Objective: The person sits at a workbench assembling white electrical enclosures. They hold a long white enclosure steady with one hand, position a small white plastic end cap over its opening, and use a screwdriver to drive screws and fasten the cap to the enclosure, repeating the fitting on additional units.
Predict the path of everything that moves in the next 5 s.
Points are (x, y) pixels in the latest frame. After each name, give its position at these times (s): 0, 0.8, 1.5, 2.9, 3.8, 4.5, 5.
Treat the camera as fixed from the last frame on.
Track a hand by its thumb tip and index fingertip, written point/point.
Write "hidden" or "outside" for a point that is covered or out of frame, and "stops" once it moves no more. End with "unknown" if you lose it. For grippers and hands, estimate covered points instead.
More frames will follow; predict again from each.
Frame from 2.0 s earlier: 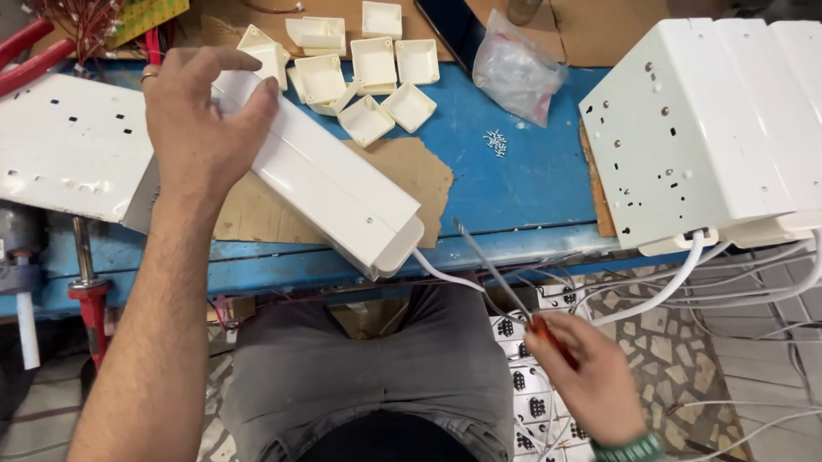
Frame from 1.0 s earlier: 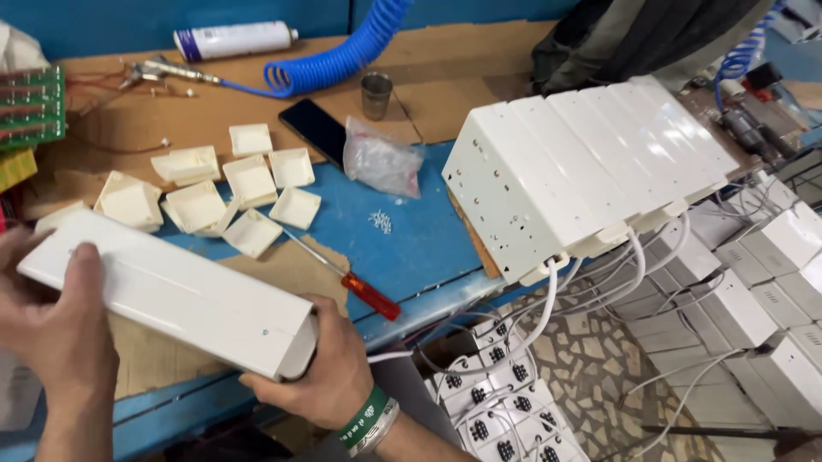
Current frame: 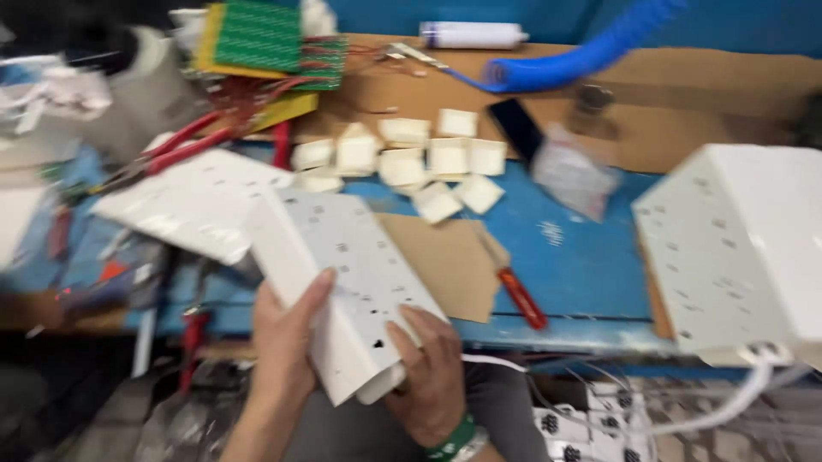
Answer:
long white enclosure with cable: (340, 289) (338, 278) (332, 278) outside outside outside hidden
left hand: (321, 275)/(307, 262) (321, 278)/(298, 253) (309, 301)/(297, 284) (569, 390)/(562, 348) (535, 341)/(542, 310) (535, 337)/(547, 303) (589, 342)/(585, 299)
right hand: (370, 374)/(392, 322) (378, 365)/(395, 311) (370, 373)/(374, 323) outside outside outside (645, 298)/(685, 199)

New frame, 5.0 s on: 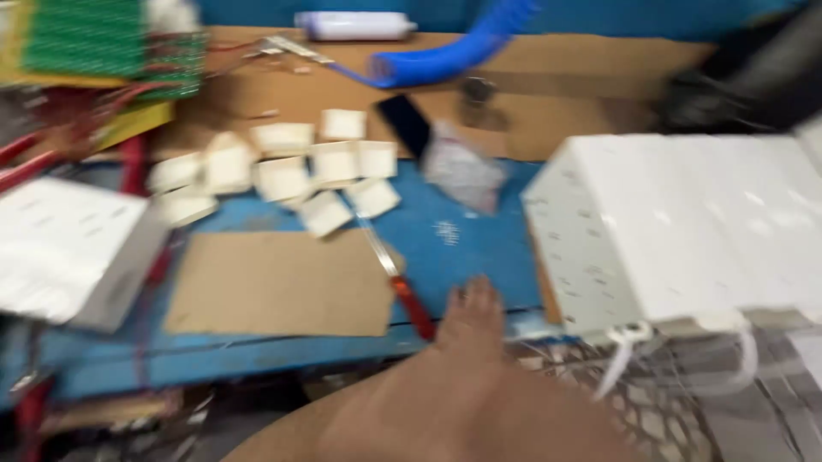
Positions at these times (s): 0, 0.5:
left hand: (497, 334)/(493, 291) outside/(415, 428)
right hand: (467, 364)/(484, 266) outside

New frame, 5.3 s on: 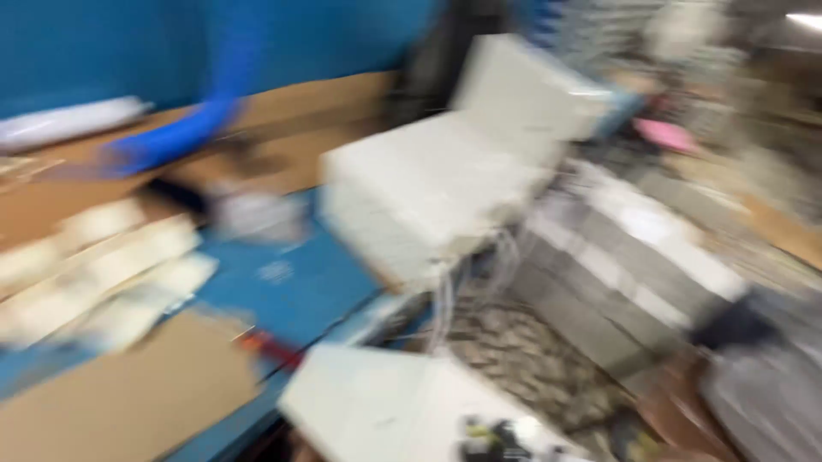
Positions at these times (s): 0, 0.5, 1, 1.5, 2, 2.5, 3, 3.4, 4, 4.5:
long white enclosure with cable: hidden (380, 447) (304, 408) (263, 362) (211, 377) (201, 385) (192, 386) (177, 390) (184, 359) (184, 359)
small white plastic end cap: hidden (294, 274) (294, 274) (294, 274) (294, 274) (294, 274) (284, 266) (342, 327) outside outside

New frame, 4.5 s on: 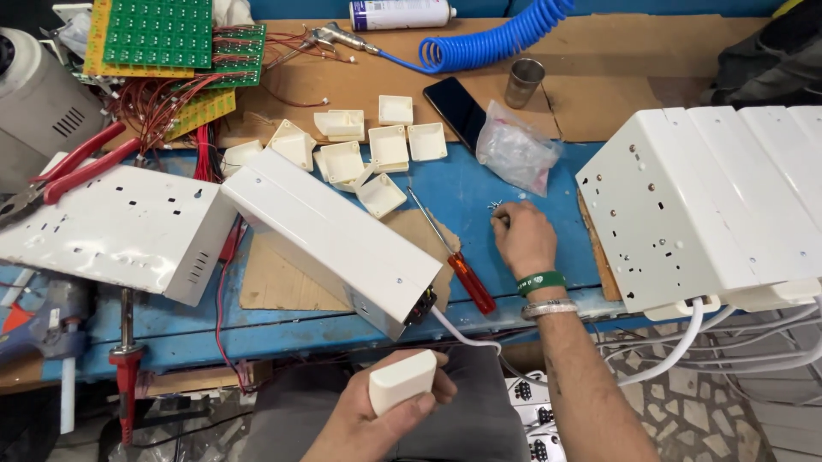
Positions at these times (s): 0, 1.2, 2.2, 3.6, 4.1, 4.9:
red-handled screwdriver: (452, 253) (452, 253) (452, 253) (452, 253) (481, 327) (461, 385)
small white plastic end cap: (402, 381) (412, 401) (404, 453) (382, 418) (363, 415) (339, 355)
left hand: (426, 399)/(441, 362) (429, 373)/(437, 365) (417, 396)/(436, 410) (400, 374)/(409, 381) (375, 363)/(390, 366) (331, 303)/(351, 298)
right hand: (494, 221)/(498, 215) (457, 362)/(447, 364) (493, 230)/(500, 229) (455, 281)/(472, 254) (506, 375)/(495, 361) (482, 423)/(493, 394)

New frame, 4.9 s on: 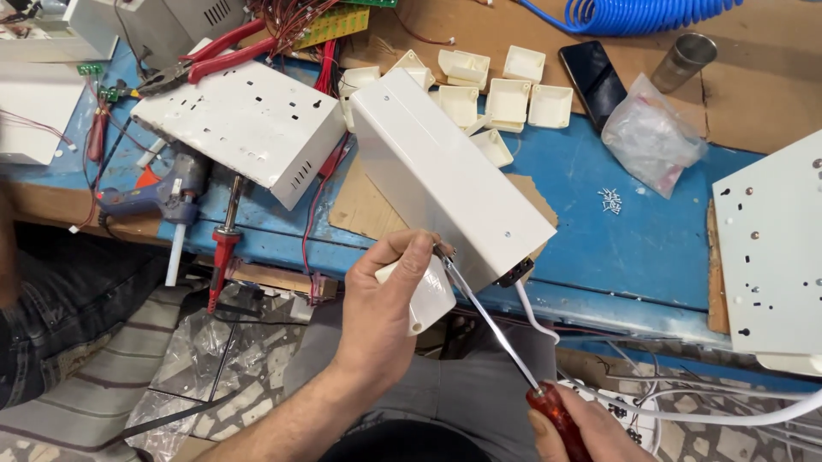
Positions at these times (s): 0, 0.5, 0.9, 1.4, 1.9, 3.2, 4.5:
red-handled screwdriver: (520, 366) (513, 373) (558, 293) (581, 299) (654, 344) (678, 407) (644, 400)
small white plastic end cap: (421, 293) (421, 298) (469, 335) (500, 376) (498, 295) (492, 275) (548, 314)
small silver screw: (438, 250) (440, 244) (590, 147) (616, 148) (598, 210) (548, 280) (540, 272)
left hand: (420, 244)/(437, 245) (424, 251)/(448, 242) (424, 288)/(467, 251) (485, 434)/(533, 316) (469, 332)/(533, 235) (484, 285)/(522, 223) (538, 238)/(567, 251)
right hand: (534, 408)/(550, 384) (554, 409)/(533, 428) (500, 361)/(521, 360) (540, 372)/(544, 370) (647, 414)/(663, 378) outside/(707, 425) (663, 461)/(681, 424)

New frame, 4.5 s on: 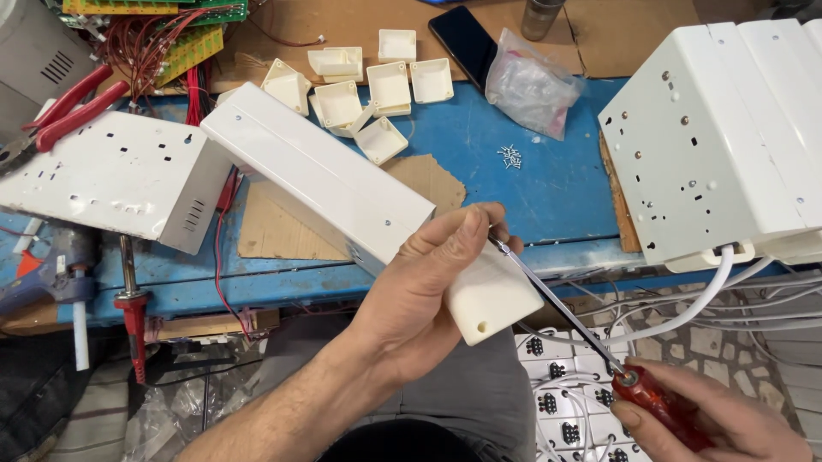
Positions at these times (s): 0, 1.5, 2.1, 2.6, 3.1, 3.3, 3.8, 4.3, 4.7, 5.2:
long white enclosure with cable: (321, 177) (321, 177) (321, 177) (321, 177) (321, 177) (321, 177) (321, 177) (294, 179) (297, 177) (324, 193)
red-handled screwdriver: (604, 353) (591, 274) (571, 285) (631, 359) (621, 348) (609, 337) (591, 323) (571, 321) (560, 315) (550, 312)
small white plastic end cap: (491, 295) (518, 368) (476, 311) (448, 266) (448, 269) (442, 266) (433, 267) (427, 265) (424, 269) (422, 259)
small silver screw: (495, 241) (605, 124) (526, 157) (485, 253) hidden hidden hidden hidden hidden hidden
left hand: (469, 217)/(503, 224) (522, 378)/(535, 300) (456, 354)/(491, 236) (426, 299)/(481, 189) (430, 300)/(488, 194) (426, 288)/(482, 188) (417, 290)/(472, 189) (413, 289)/(466, 192) (403, 279)/(468, 194) (366, 162)/(339, 67)
right hand: (627, 406)/(641, 367) (550, 367)/(556, 351) (571, 359)/(571, 335) (669, 420)/(668, 365) (640, 405)/(652, 363) (631, 382)/(640, 337) (617, 363)/(623, 316) (601, 358)/(595, 318) (587, 346)/(585, 311) (583, 345)/(581, 323)

